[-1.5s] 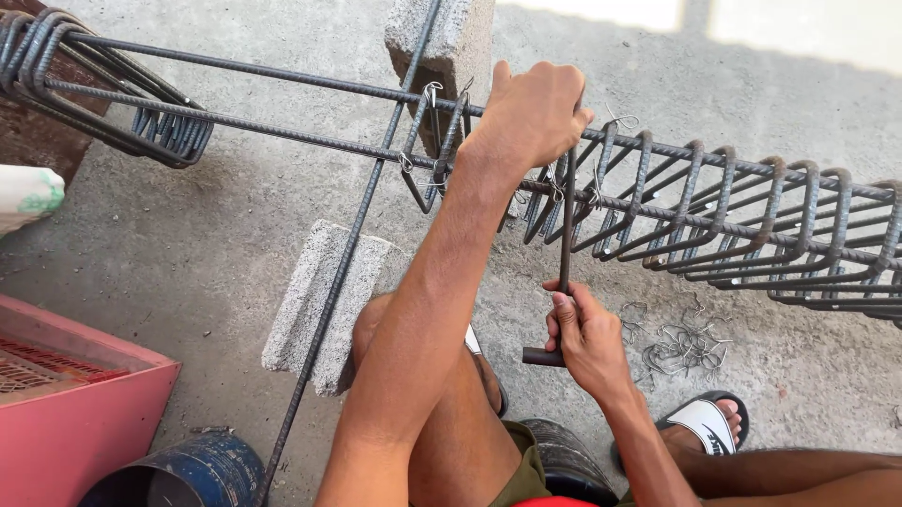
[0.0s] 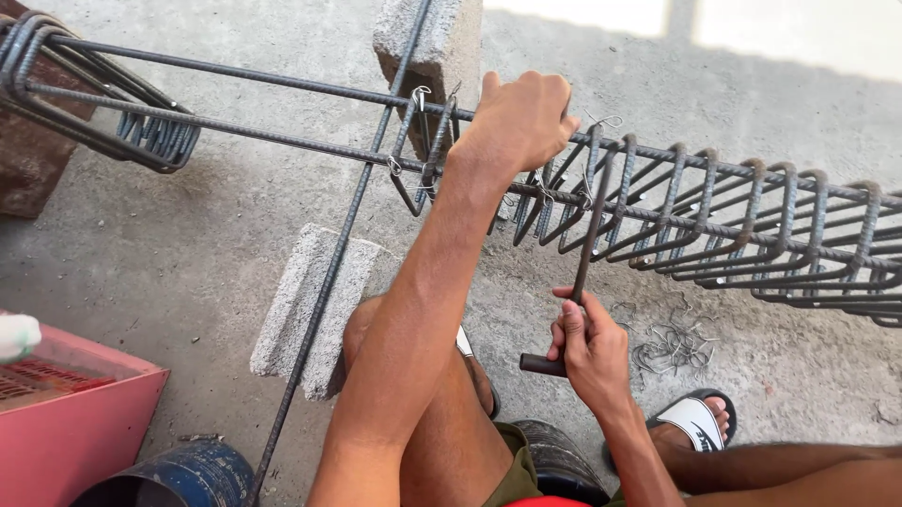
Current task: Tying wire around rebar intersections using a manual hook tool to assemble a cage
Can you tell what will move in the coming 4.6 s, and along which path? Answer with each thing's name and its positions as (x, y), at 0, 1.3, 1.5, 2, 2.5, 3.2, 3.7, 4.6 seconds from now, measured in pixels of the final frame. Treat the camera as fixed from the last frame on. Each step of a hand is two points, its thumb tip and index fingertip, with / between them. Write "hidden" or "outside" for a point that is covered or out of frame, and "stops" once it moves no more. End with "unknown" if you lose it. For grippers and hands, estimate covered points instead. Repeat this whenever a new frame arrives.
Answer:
dark metal rebar tying hook with handle: (585, 263) (588, 241) (583, 244) (646, 271) (881, 332) (586, 245) (593, 245) (580, 249)
left hand: (572, 122)/(552, 125) (570, 128)/(550, 132) (571, 124)/(553, 130) (594, 108)/(609, 52) (596, 148)/(575, 151) (531, 101)/(527, 100) (531, 102)/(523, 98) (547, 109)/(538, 110)
right hand: (565, 308)/(553, 295) (574, 270)/(554, 261) (568, 275)/(548, 268) (631, 313)/(607, 298) (845, 394)/(811, 365) (570, 277)/(553, 265) (576, 272)/(557, 259) (566, 277)/(548, 267)

